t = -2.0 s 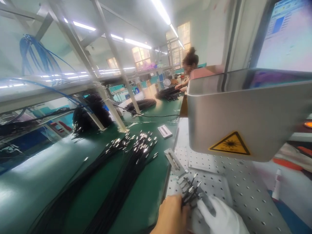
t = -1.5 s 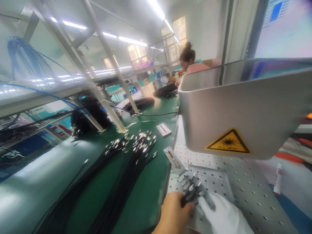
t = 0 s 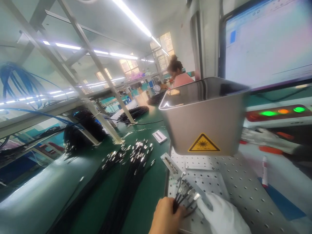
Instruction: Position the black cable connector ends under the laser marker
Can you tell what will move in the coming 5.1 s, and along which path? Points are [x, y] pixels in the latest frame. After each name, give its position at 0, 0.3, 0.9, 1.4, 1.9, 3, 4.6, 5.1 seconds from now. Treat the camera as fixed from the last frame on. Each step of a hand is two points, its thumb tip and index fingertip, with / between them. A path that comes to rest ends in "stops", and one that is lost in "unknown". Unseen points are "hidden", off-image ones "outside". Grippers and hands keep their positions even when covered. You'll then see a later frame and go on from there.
bunch of black cables with metal connectors: [184, 197] [184, 197] [186, 196] [187, 193] [188, 191] [186, 189] [186, 190] [188, 192]
left hand: [181, 208]/[178, 218] [179, 208]/[174, 214] [186, 205]/[182, 210] [187, 204]/[186, 209] [188, 203]/[186, 207] [184, 198]/[181, 201] unknown
right hand: [207, 198]/[206, 196] [213, 205]/[198, 198] [206, 201]/[198, 197] [208, 200]/[197, 195] [205, 196]/[200, 192] [207, 200]/[196, 193] [193, 213]/[193, 194] [197, 208]/[192, 191]

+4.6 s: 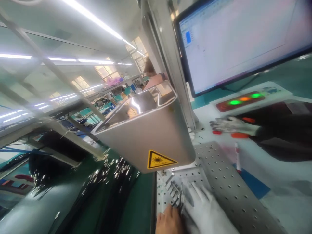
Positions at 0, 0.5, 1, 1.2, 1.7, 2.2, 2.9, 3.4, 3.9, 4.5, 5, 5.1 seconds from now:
bunch of black cables with metal connectors: [176, 197] [178, 198] [177, 198] [177, 197] [172, 206] [172, 197] [174, 196] [173, 194] [175, 195] [169, 198] stops
right hand: [185, 220]/[183, 199] [188, 213]/[182, 196] [185, 212]/[182, 196] [188, 212]/[184, 196] [196, 214]/[181, 196] [197, 208]/[183, 196] [192, 208]/[181, 194] [183, 203]/[177, 193] [184, 203]/[179, 194] [186, 201]/[177, 193] stops

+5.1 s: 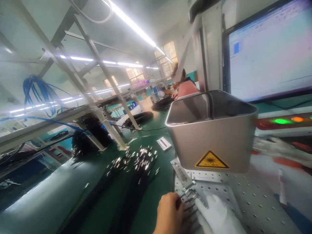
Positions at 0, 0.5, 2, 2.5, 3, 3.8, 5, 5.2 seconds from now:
left hand: [179, 205]/[181, 211] [181, 202]/[184, 209] [180, 197]/[186, 200] [181, 196]/[185, 201] [182, 197]/[186, 197] [182, 198]/[186, 195] [180, 196]/[186, 203] [179, 197]/[186, 202]
right hand: [207, 211]/[197, 199] [208, 207]/[195, 194] [201, 204]/[194, 193] [200, 201]/[195, 193] [198, 190]/[195, 191] [194, 197]/[192, 190] [196, 202]/[191, 191] [196, 202]/[190, 191]

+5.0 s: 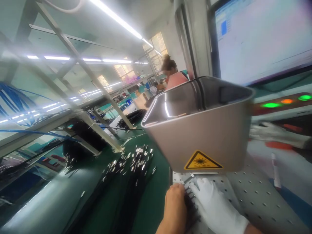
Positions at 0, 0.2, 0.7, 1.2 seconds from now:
bunch of black cables with metal connectors: [189, 198] [189, 196] [184, 193] [184, 194]
left hand: [178, 194]/[184, 200] [178, 194]/[184, 199] [173, 174]/[180, 170] [172, 160]/[176, 155]

